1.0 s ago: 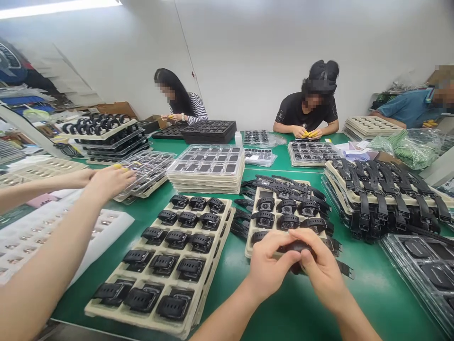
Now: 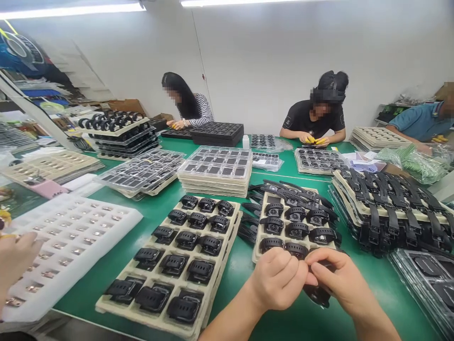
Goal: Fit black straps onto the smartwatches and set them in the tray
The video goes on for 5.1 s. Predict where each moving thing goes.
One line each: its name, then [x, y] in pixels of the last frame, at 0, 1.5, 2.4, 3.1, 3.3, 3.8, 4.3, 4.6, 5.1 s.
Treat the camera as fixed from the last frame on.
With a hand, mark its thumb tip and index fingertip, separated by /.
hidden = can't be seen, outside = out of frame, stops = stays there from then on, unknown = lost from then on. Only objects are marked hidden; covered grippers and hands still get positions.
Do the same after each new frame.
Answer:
black smartwatch with strap: [319, 282] hidden [276, 198] stops
black smartwatch with strap: [293, 202] hidden [293, 181] [292, 247] [306, 265] [323, 265] [309, 253] stops
left hand: [314, 278]/[309, 269] [297, 263]/[301, 271] [293, 252]/[299, 260] [293, 226]/[290, 235] [313, 242]/[308, 246] [324, 275]/[321, 251] [314, 244]/[311, 237] [311, 247]/[314, 239] [323, 258]/[322, 247]
right hand: [305, 265]/[305, 267] [262, 197]/[264, 197] [306, 177]/[307, 178] [433, 277]/[430, 289] [369, 280]/[355, 282] [341, 244]/[345, 272] [341, 246]/[314, 249] [325, 236]/[322, 257] [318, 246]/[303, 244]

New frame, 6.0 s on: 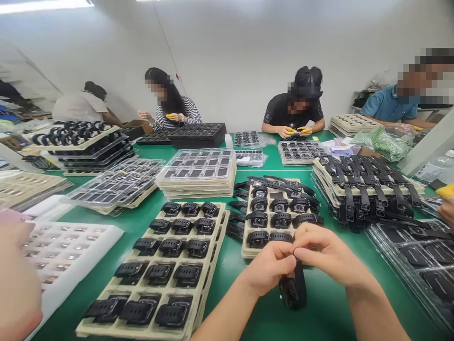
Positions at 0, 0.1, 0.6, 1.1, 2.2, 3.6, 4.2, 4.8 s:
black smartwatch with strap: [292, 282] [289, 279] [290, 272] [297, 275] [301, 240] [287, 259] [300, 252] [301, 250]
left hand: [297, 258]/[301, 271] [294, 246]/[296, 264] [298, 249]/[306, 262] [299, 251]/[312, 270] [295, 254]/[303, 248] [265, 238]/[281, 229] [298, 247]/[299, 243] [299, 255]/[300, 241]
right hand: [292, 251]/[294, 263] [291, 241]/[294, 254] [302, 211]/[299, 220] [304, 211]/[302, 217] [310, 229]/[305, 240] [281, 252]/[278, 253] [298, 245]/[297, 246] [314, 246]/[307, 221]

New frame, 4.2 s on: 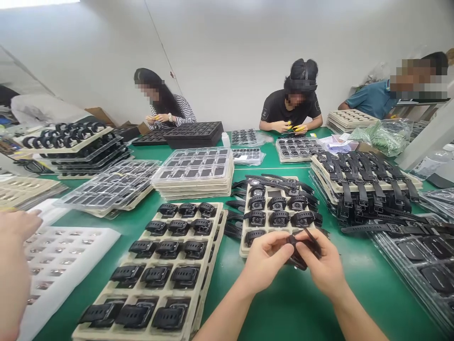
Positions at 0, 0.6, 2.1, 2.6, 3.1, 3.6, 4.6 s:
left hand: [296, 246]/[298, 241] [298, 254]/[298, 239] [298, 256]/[295, 242] [295, 253]/[297, 243] [298, 254]/[295, 242] [294, 252]/[295, 239] [291, 243]/[288, 234]
right hand: [297, 243]/[295, 244] [312, 245]/[305, 219] [305, 245]/[298, 241] [301, 248]/[290, 243] [302, 245]/[295, 244] [299, 246]/[289, 239] [300, 237]/[285, 228]

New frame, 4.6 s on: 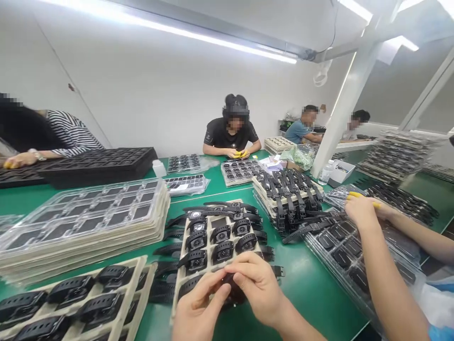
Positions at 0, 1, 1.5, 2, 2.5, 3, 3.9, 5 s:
black smartwatch with strap: [233, 287] [244, 276] [246, 284] [246, 287] [212, 218] [215, 220] [218, 222] [218, 222]
black smartwatch with strap: [238, 217] [238, 217] [238, 217] [238, 217] [238, 217] [236, 210] [233, 197] [215, 304]
right hand: [235, 275]/[220, 270] [226, 281]/[232, 267] [229, 295]/[233, 273] [233, 284]/[240, 264] [222, 217]/[224, 214] [207, 222]/[209, 218] [244, 197]/[246, 197] unknown

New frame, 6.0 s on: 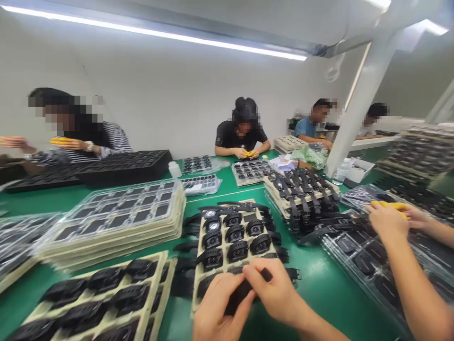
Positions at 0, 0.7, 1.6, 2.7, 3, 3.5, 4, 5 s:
black smartwatch with strap: [240, 292] [245, 281] [234, 279] [242, 285] [237, 311] [250, 325] [253, 321] [248, 283]
left hand: [253, 293]/[249, 280] [240, 285]/[243, 265] [229, 283]/[233, 266] [245, 287]/[247, 269] [242, 287]/[251, 290] [254, 288]/[266, 305] [258, 292]/[269, 308] [246, 292]/[252, 274]
right hand: [243, 267]/[260, 289] [259, 266]/[244, 285] [239, 270]/[237, 287] [245, 267]/[240, 274] [237, 285]/[234, 294] [258, 245]/[259, 257] [261, 241]/[262, 252] [245, 273]/[242, 276]

